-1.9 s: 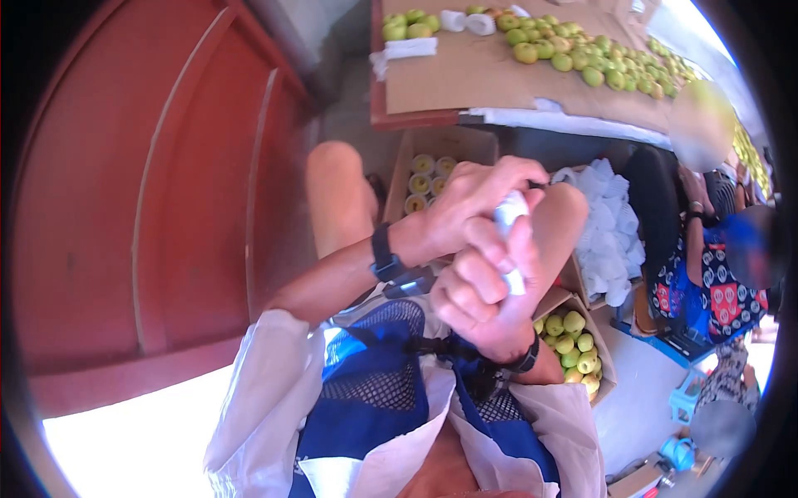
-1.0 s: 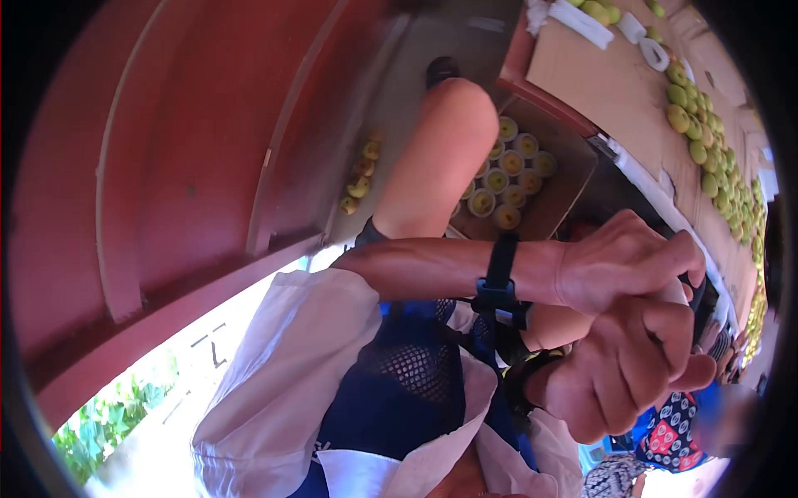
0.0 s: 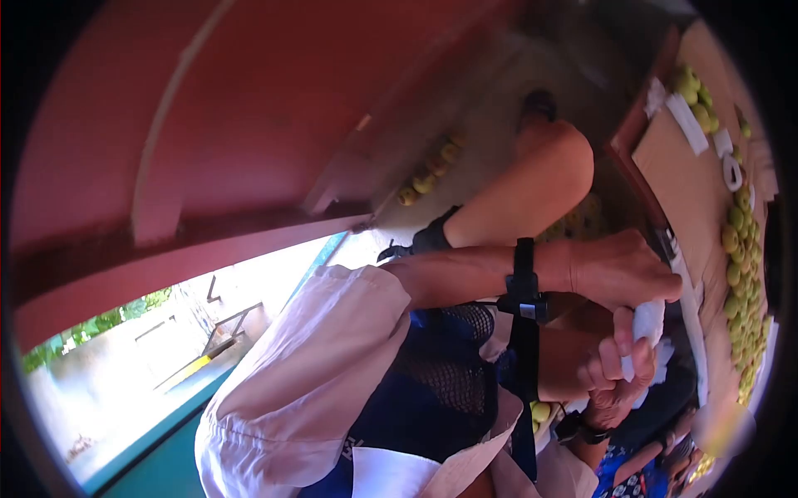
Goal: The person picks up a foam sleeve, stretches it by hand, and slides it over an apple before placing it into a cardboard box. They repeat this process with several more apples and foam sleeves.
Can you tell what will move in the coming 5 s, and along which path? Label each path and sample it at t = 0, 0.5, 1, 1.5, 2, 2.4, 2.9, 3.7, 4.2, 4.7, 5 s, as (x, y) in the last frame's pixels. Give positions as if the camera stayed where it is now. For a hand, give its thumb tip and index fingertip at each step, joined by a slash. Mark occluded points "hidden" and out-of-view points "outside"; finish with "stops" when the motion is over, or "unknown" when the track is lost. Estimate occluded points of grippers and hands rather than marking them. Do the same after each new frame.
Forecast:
stack of flat white foam sleeves: (647, 326) (687, 242) (757, 220) (729, 210) (725, 216) (745, 250) (749, 265) (751, 291) (746, 296) (721, 251) (684, 204)
left hand: (642, 312)/(656, 291) (651, 244)/(690, 210) (633, 354)/(657, 328) (611, 354)/(627, 332) (599, 361)/(624, 325) (611, 371)/(651, 320) (619, 375)/(664, 333) (601, 388)/(638, 378) (599, 387)/(629, 375) (604, 358)/(624, 336) (612, 347)/(634, 329)
right hand: (645, 344)/(626, 343) (672, 271)/(674, 254) (714, 197)/(727, 177) (670, 211)/(694, 183) (690, 203)/(699, 191) (706, 214)/(708, 206) (731, 231)/(724, 223) (743, 236)/(736, 228) (745, 239)/(737, 230) (712, 208)/(707, 202) (665, 203)/(682, 189)

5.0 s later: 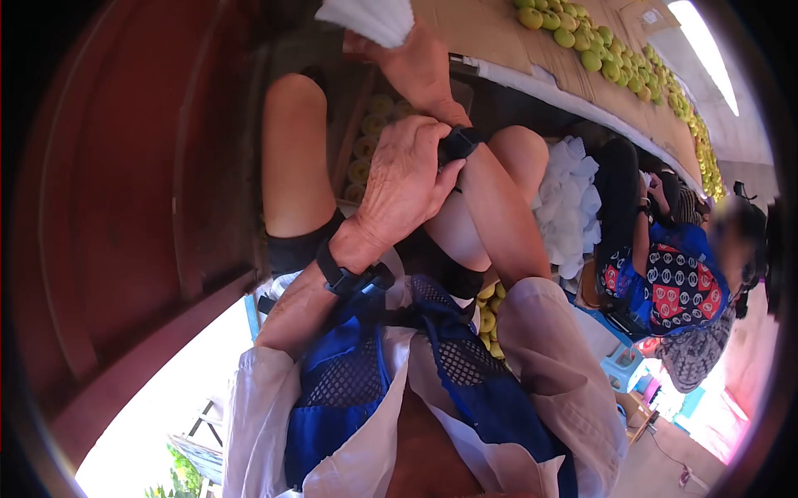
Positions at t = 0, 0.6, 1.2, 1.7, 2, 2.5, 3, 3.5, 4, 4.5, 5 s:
stack of flat white foam sleeves: (368, 17) (411, 14) outside outside outside outside outside outside stops
white foam net sleeve: hidden hidden hidden hidden hidden (432, 7) outside outside outside outside (502, 8)
left hand: (452, 165)/(444, 130) (431, 65)/(409, 42) outside outside (401, 1)/outside outside outside outside outside outside (483, 15)/outside
right hand: (364, 36)/(378, 14) (407, 41)/(409, 35) (421, 54)/(426, 42) (458, 33)/(460, 28) (431, 11)/(435, 2) (464, 17)/(463, 10) (493, 14)/(491, 19) (483, 12)/(484, 20) outside/(484, 4) (497, 4)/(488, 3) (506, 10)/(498, 7)

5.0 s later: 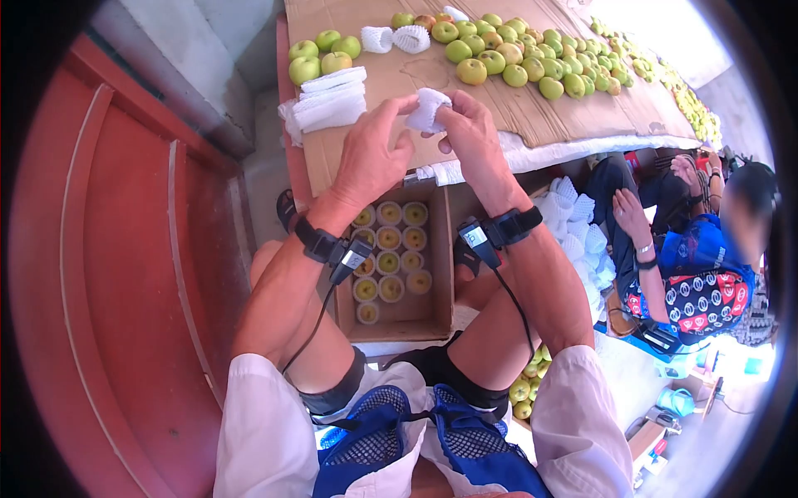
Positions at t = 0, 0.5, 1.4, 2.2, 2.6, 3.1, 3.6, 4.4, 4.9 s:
white foam net sleeve: (429, 110) (409, 111) (405, 114) (412, 115) (410, 119) (406, 119) (414, 114) (383, 112) (376, 111)
left hand: (410, 132)/(413, 103) (395, 112)/(399, 101) (386, 114)/(395, 94) (373, 103)/(388, 86) (380, 107)/(395, 94) (378, 108)/(392, 98) (383, 109)/(390, 109) (364, 108)/(378, 93) (360, 104)/(375, 90)
right hand: (434, 110)/(426, 105) (418, 118)/(417, 106) (443, 96)/(425, 100) (442, 92)/(418, 91) (436, 97)/(416, 98) (430, 97)/(409, 102) (431, 93)/(424, 99) (426, 99)/(418, 102) (379, 135)/(399, 111)

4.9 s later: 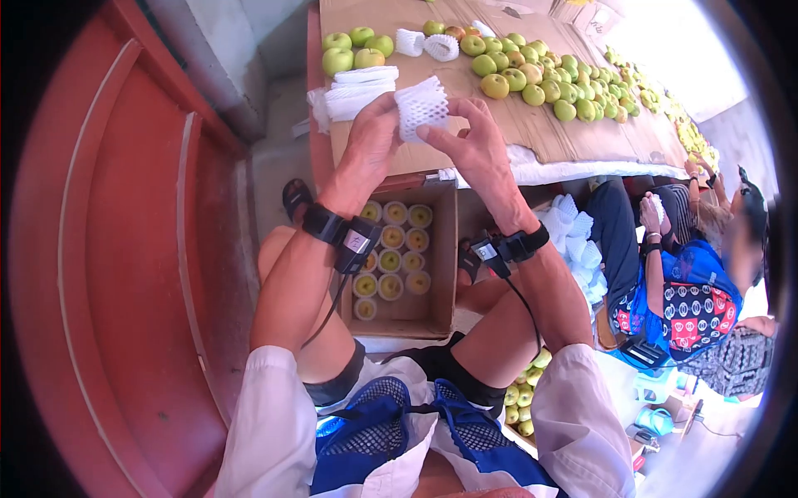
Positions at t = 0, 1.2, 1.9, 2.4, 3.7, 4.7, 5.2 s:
white foam net sleeve: (421, 110) (434, 132) (451, 158) (452, 161) (393, 107) (384, 82) (386, 81)
white foam net sleeve: (441, 47) (441, 47) (441, 47) (441, 47) (441, 47) (441, 47) (458, 78)
green apple: (434, 29) (434, 29) (434, 29) (434, 29) (434, 29) (440, 35) (443, 51)
yellow-green apple: (473, 45) (473, 45) (473, 45) (473, 45) (473, 45) (480, 69) (483, 82)
green apple: (484, 66) (484, 66) (484, 66) (484, 66) (484, 66) (484, 66) (495, 99)
left hand: (407, 100)/(420, 90) (414, 127)/(418, 104) (425, 122)/(446, 123) (431, 132)/(455, 122) (357, 86)/(383, 100) (356, 67)/(372, 72) (350, 60)/(374, 71)
right hand: (425, 131)/(441, 113) (449, 120)/(443, 103) (466, 134)/(445, 114) (463, 134)/(443, 119) (465, 26)/(471, 16) (438, 42)/(437, 30) (441, 66)/(440, 51)

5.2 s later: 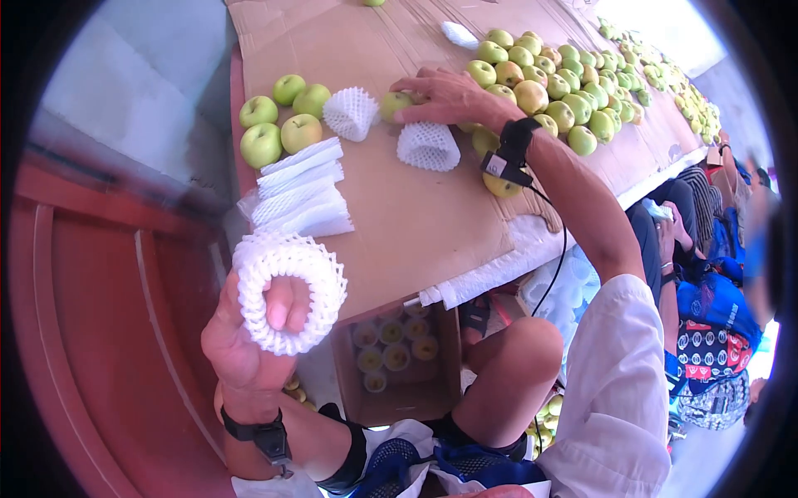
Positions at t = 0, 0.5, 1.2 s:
white foam net sleeve: (288, 291) (307, 282) (314, 277)
white foam net sleeve: (428, 146) (453, 187) (467, 182)
green apple: (395, 107) (408, 145) (422, 143)
yellow-green apple: (466, 124) (474, 133) (484, 144)
green apple: (486, 141) (496, 171) (518, 158)
left hand: (220, 273)/(260, 287) (248, 267)/(278, 274) (242, 260)/(286, 271)
right hand: (401, 118)/(397, 88) (414, 162)/(398, 129) (481, 50)/(471, 35)

